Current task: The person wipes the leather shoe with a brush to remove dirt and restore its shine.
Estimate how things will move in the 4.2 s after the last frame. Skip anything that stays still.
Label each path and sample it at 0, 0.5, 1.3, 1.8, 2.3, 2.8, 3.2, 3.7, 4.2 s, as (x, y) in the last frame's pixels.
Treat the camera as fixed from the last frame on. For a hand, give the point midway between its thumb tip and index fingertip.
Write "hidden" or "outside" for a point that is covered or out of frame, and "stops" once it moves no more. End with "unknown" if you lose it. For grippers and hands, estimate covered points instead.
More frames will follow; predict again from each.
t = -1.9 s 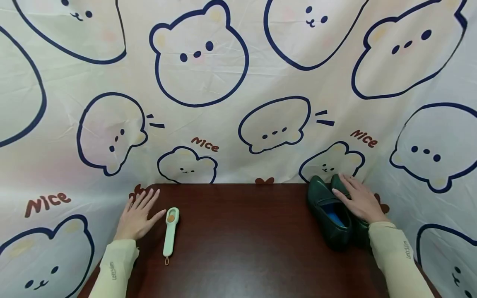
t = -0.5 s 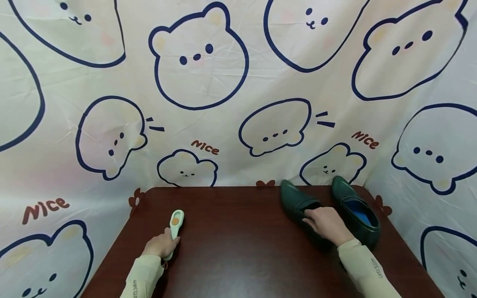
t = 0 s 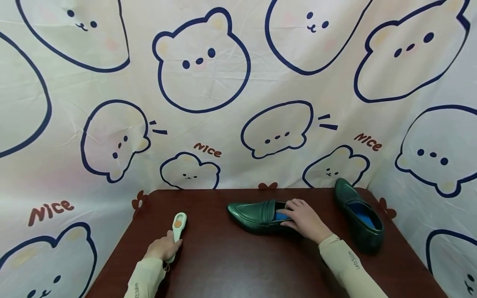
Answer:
pale green shoe brush: (176, 235) (176, 235) (176, 235) (175, 234) (187, 225) (194, 223) (203, 221) (212, 223) (218, 223)
left hand: (170, 239) (170, 239) (171, 240) (170, 236) (182, 231) (189, 230) (199, 228) (208, 230) (213, 231)
right hand: (275, 219) (285, 210) (283, 208) (283, 207) (282, 206) (282, 205) (283, 204) (283, 202) (286, 198)

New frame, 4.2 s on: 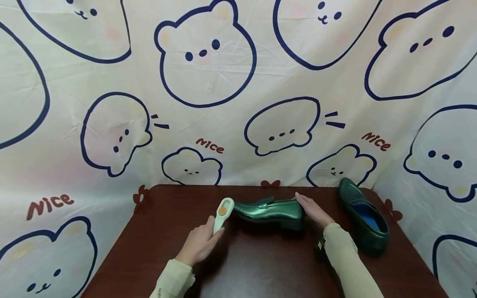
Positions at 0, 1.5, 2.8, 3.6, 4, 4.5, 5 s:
pale green shoe brush: (219, 221) (259, 221) (244, 218) (273, 223) (264, 220) (251, 214) (274, 213)
green leather loafer: (268, 214) (258, 209) stops
left hand: (214, 229) (255, 228) (240, 225) (267, 229) (258, 226) (246, 221) (268, 219)
right hand: (289, 197) (282, 194) (283, 195) (281, 195) (283, 195) (282, 195) (278, 194)

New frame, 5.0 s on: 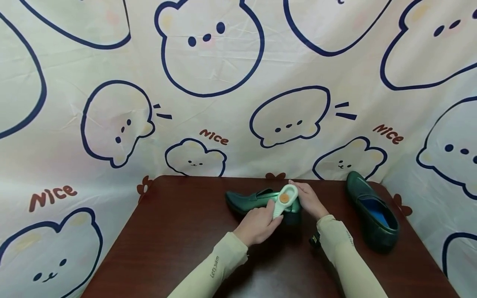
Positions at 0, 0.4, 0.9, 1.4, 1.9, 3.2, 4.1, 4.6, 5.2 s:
pale green shoe brush: (279, 208) (257, 206) (257, 205) (274, 214) (256, 214) (253, 213) (278, 211) (256, 211) (249, 210)
left hand: (273, 213) (253, 213) (253, 213) (268, 220) (250, 221) (248, 220) (271, 214) (250, 216) (244, 217)
right hand: (284, 188) (290, 190) (291, 190) (288, 191) (291, 192) (293, 194) (288, 194) (293, 195) (294, 196)

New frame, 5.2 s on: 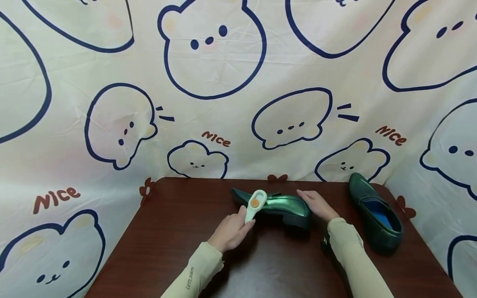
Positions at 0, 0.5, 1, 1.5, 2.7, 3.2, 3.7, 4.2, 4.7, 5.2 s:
pale green shoe brush: (251, 212) (264, 218) (254, 216) (235, 209) (243, 208) (243, 203) (257, 207) (240, 203) (242, 210) (236, 209)
left hand: (246, 219) (257, 225) (248, 221) (231, 215) (238, 213) (239, 210) (252, 214) (235, 209) (237, 217) (231, 217)

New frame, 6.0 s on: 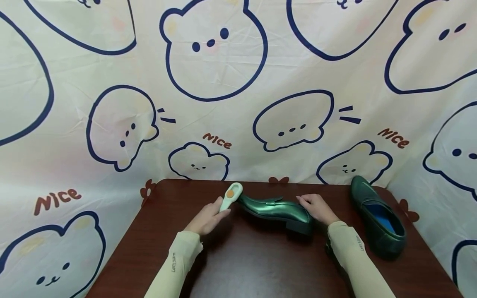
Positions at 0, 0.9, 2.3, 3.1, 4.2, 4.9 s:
pale green shoe brush: (227, 203) (225, 202) (224, 199) (231, 196) (259, 214) (253, 214)
left hand: (223, 210) (220, 208) (219, 205) (225, 203) (255, 221) (249, 222)
right hand: (297, 204) (296, 204) (296, 205) (293, 197) stops

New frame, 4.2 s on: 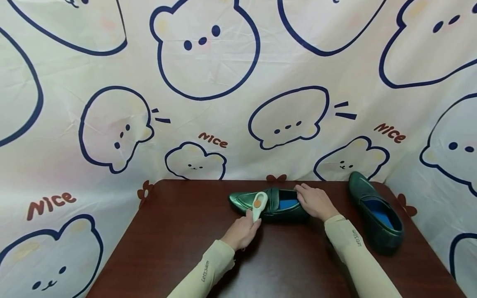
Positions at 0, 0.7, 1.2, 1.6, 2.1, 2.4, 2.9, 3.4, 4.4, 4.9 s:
pale green shoe brush: (256, 213) (251, 213) (232, 209) (238, 205) (252, 210) (242, 209) (221, 205) (248, 208) (223, 203) (245, 201)
left hand: (252, 220) (246, 221) (226, 215) (233, 211) (248, 217) (237, 216) (218, 211) (244, 216) (218, 210) (241, 207)

